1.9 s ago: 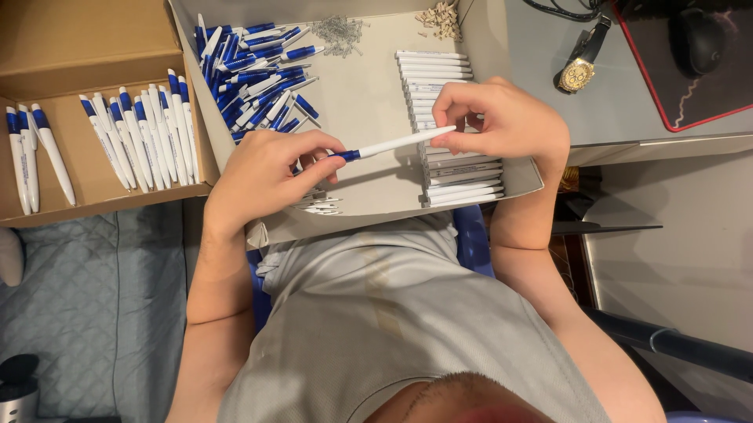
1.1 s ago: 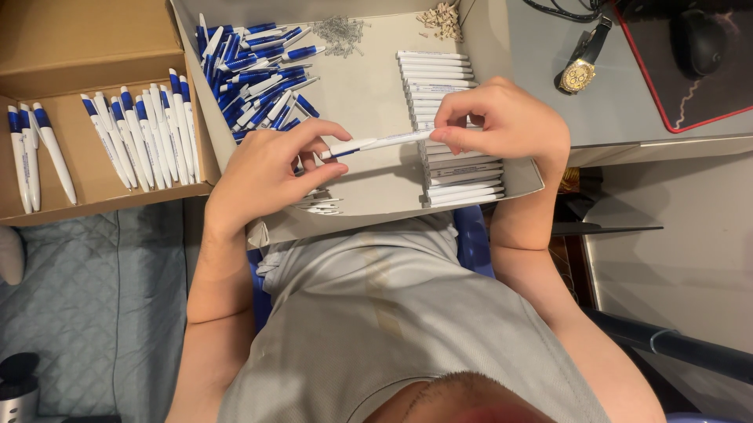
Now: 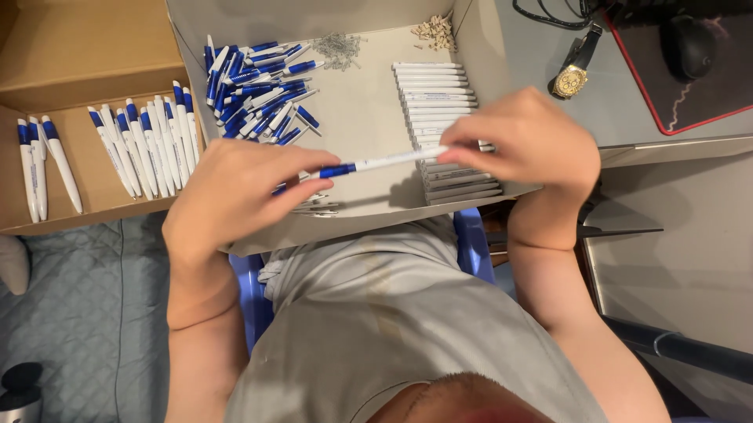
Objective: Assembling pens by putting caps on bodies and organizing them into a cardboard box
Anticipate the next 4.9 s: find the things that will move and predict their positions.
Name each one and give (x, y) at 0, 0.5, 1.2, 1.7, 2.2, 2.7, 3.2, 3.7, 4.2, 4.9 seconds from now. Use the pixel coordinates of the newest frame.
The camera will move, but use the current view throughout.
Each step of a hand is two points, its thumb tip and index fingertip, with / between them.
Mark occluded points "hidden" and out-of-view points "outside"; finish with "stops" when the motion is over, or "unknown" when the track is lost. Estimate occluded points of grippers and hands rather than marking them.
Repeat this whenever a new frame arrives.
white pen barrel: (401, 157) (411, 174) (404, 164) (412, 180) (411, 178) (411, 171) (410, 163) (391, 172) (388, 177) hidden
blue pen cap with white clip: (334, 172) (341, 199) (343, 185) (362, 193) (359, 194) (352, 196) (355, 186) stops
left hand: (326, 181)/(332, 164) (343, 205)/(344, 194) (360, 182)/(364, 169) (375, 194)/(381, 182) (375, 194)/(381, 182) (379, 201)/(376, 172) (374, 188)/(376, 170) (376, 183)/(380, 163) (374, 182)/(376, 171) (379, 184)/(372, 169)
right hand: (442, 157)/(451, 150) (451, 160)/(457, 159) (441, 153)/(426, 152) (419, 178)/(414, 173) (417, 178)/(417, 173) (413, 171)/(415, 162) (413, 154)/(416, 150) (405, 161)/(387, 159) (394, 167)/(380, 162) (429, 152)/(379, 165)

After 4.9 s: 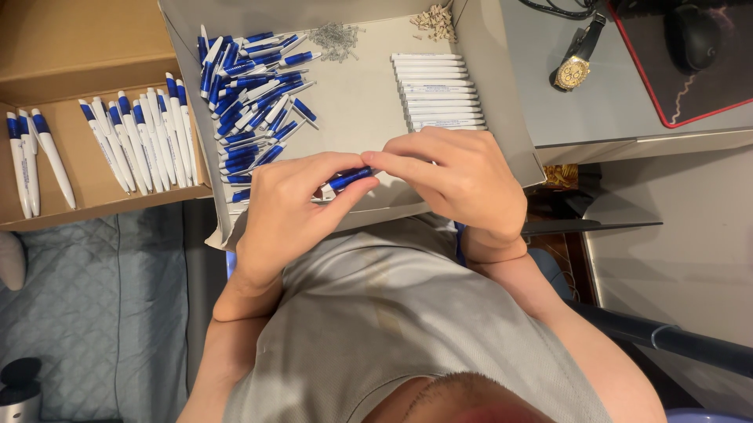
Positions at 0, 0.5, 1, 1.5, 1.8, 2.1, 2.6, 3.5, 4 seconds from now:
white pen barrel: hidden hidden hidden hidden (429, 183) (435, 176) (442, 173) (450, 184) (467, 153)
blue pen cap with white clip: (349, 179) (348, 176) (348, 178) (351, 180) (329, 188) (285, 195) (248, 185) (277, 183) (271, 180)
thin white ink refill: hidden hidden hidden (377, 178) (370, 176) (354, 175) (344, 166) (346, 175) (333, 179)
left hand: (373, 179)/(366, 163) (360, 172)/(365, 178) (369, 176)/(367, 179) (371, 176)/(372, 180) (348, 182)/(350, 189) (304, 183)/(314, 190) (278, 176)/(282, 184) (301, 178)/(306, 177) (288, 176)/(290, 177)
right hand: (424, 145)/(372, 159) (397, 156)/(383, 161) (396, 154)/(388, 168) (389, 160)/(385, 171) (392, 162)/(392, 166) (401, 155)/(404, 164) (408, 146)/(411, 159) (407, 159)/(410, 169) (434, 147)/(437, 148)

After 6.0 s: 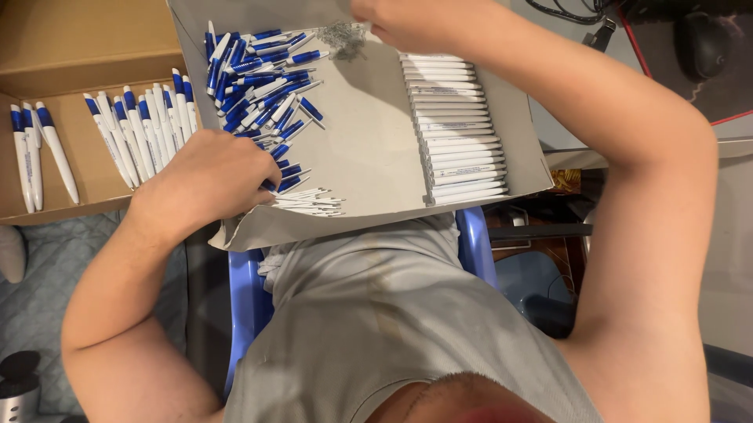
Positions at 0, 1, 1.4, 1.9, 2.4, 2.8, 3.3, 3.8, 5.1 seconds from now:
blue pen cap with white clip: hidden hidden hidden hidden (289, 152) (303, 149) (323, 145) (344, 140) (254, 54)
left hand: (267, 192)/(248, 198) (274, 194)/(261, 192) (275, 195)/(255, 192) (277, 192)/(245, 195) (296, 156)/(265, 172) (299, 149)/(327, 98) (315, 140)/(340, 137) (322, 141)/(352, 147) (250, 57)/(240, 49)
right hand: (380, 22)/(378, 21) (431, 115)/(422, 105) (441, 132)/(432, 126) (442, 138)/(435, 133) (433, 126)/(427, 120) (384, 129)/(371, 123) (379, 149)/(340, 154) (377, 153)/(352, 158) unknown

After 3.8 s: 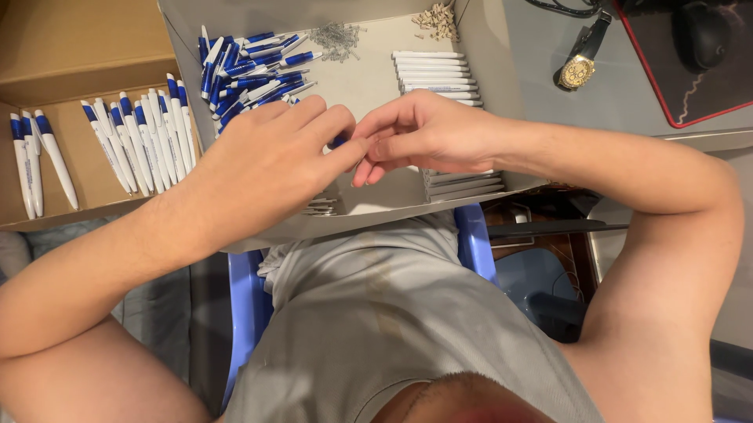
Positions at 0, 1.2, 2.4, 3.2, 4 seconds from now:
blue pen cap with white clip: (337, 141) (248, 58) hidden hidden hidden
left hand: (314, 142)/(344, 147) (245, 62)/(234, 53) (308, 171)/(308, 161) (296, 151)/(287, 153) (125, 131)/(107, 126)

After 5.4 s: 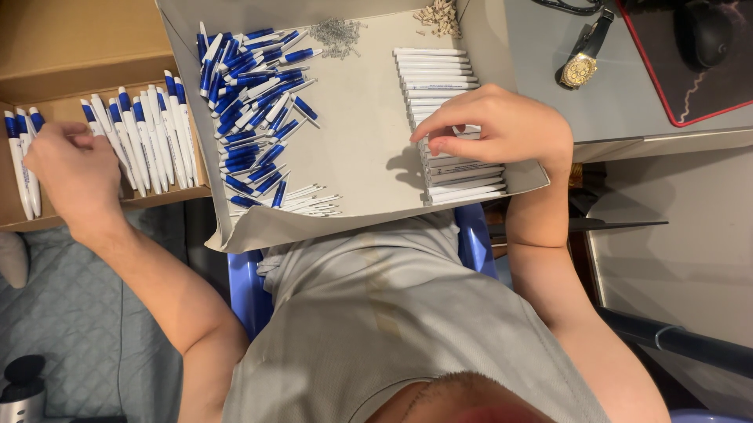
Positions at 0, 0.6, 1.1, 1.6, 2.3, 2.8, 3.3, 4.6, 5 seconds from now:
white pen with blue cap: (101, 137) (94, 124) (55, 89) (186, 109) (369, 146) (383, 147) stops
left hand: (77, 146)/(86, 132) (74, 139)/(80, 126) (59, 106)/(48, 90) (202, 107)/(160, 100) (353, 156)/(363, 141) (362, 159)/(368, 141) (323, 166)/(335, 146) (337, 164)/(344, 150) (336, 164)/(343, 157)
right hand: (432, 143)/(415, 142) (433, 143)/(414, 143) (432, 145)/(413, 143) (432, 145)/(414, 142) (431, 153)/(416, 143) (434, 156)/(436, 153) (436, 143)/(441, 153) (445, 120)/(460, 148) (449, 119)/(456, 144)

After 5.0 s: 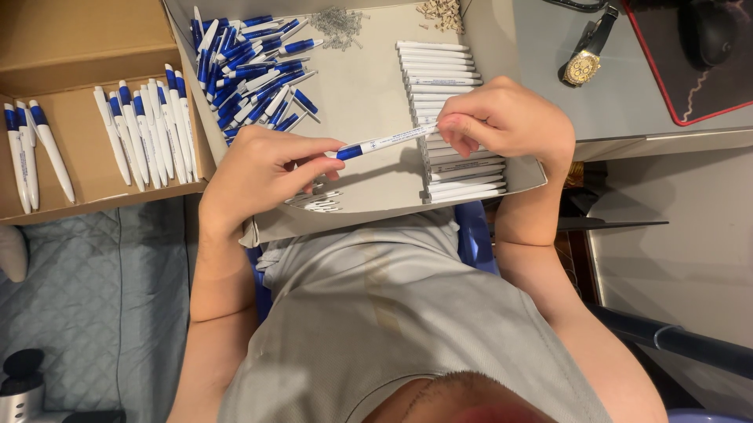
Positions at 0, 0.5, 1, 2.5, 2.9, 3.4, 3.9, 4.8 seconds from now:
left hand: (337, 162)/(344, 154) (337, 162)/(345, 161) (338, 160)/(341, 166) (340, 160)/(335, 177) (340, 161)/(334, 176) (338, 156)/(336, 178) (332, 145)/(333, 174) (339, 153)/(348, 127)
right hand: (450, 118)/(457, 143) (450, 118)/(459, 144) (449, 116)/(459, 143) (453, 112)/(467, 141) (449, 109)/(466, 136) (451, 110)/(459, 137) (440, 120)/(440, 125) (438, 118)/(443, 137)

